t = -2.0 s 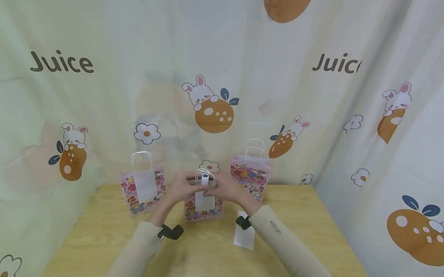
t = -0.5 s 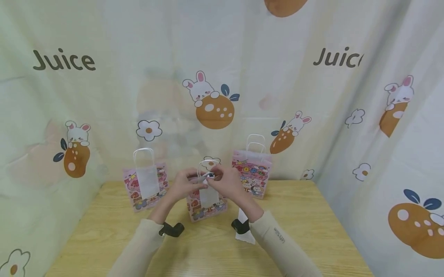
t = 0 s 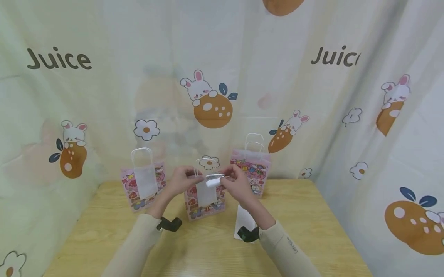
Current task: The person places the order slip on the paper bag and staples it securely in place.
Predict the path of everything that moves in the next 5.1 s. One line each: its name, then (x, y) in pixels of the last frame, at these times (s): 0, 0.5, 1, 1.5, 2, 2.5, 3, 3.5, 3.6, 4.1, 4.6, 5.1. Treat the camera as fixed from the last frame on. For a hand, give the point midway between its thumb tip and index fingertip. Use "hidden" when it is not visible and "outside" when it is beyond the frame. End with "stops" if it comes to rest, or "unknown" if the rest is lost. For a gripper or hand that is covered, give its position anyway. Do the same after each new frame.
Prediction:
pink paper bag with stapled slip: (205, 198) (203, 194) (197, 183) (194, 179) (194, 178) stops
small white stapler: (214, 181) (221, 189) (246, 197) (277, 205) (286, 214) (290, 214) stops
left hand: (211, 176) (208, 174) (203, 164) (199, 160) (196, 148) (189, 175) (207, 217) (233, 217) (236, 216) (244, 206) (250, 205) (249, 208)
right hand: (228, 175) (228, 188) (253, 193) (283, 202) (292, 208) (296, 209) (297, 211) (296, 209) (295, 207) (278, 184) (272, 171) (269, 170)

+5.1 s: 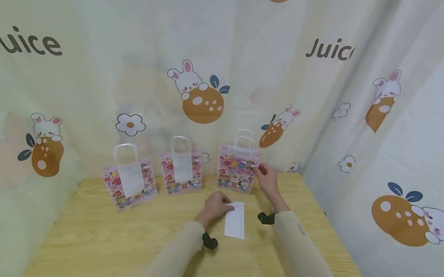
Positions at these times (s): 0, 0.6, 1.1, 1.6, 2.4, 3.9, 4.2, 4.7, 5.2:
pink cartoon paper bag: (237, 170) (235, 181) (231, 189) (222, 199) (205, 210) stops
white order slip: (234, 220) (228, 224) (220, 217) (216, 204) (206, 207) stops
left hand: (239, 203) (228, 205) (219, 203) (215, 192) (205, 191) stops
right hand: (260, 166) (259, 174) (256, 182) (247, 192) (231, 200) (226, 189) (257, 190) (290, 200) (289, 207)

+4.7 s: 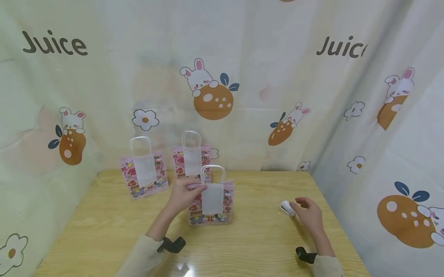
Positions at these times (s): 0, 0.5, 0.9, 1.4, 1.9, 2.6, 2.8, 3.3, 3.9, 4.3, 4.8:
small white stapler: (287, 209) (287, 208) (288, 206) (278, 198) (245, 184) (214, 181) (214, 182) (213, 185) stops
right hand: (297, 197) (296, 205) (295, 204) (284, 193) (251, 182) (217, 179) (217, 180) (217, 182) (218, 185) (218, 184) (222, 184)

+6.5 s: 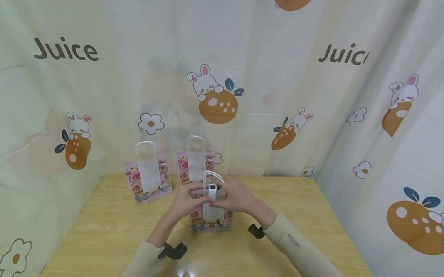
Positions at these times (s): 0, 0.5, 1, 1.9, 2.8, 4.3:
pink cartoon paper bag: (211, 212) (210, 212) (210, 213) (212, 210) (213, 205) (240, 179)
white order slip: (213, 209) (213, 208) (213, 208) (215, 204) (215, 199) (242, 174)
small white stapler: (212, 192) (212, 191) (212, 193) (243, 188) (278, 205) (280, 213)
left hand: (219, 192) (219, 193) (218, 194) (215, 189) (216, 184) (245, 160)
right hand: (217, 194) (225, 188) (217, 191) (250, 187) (281, 202) (285, 210)

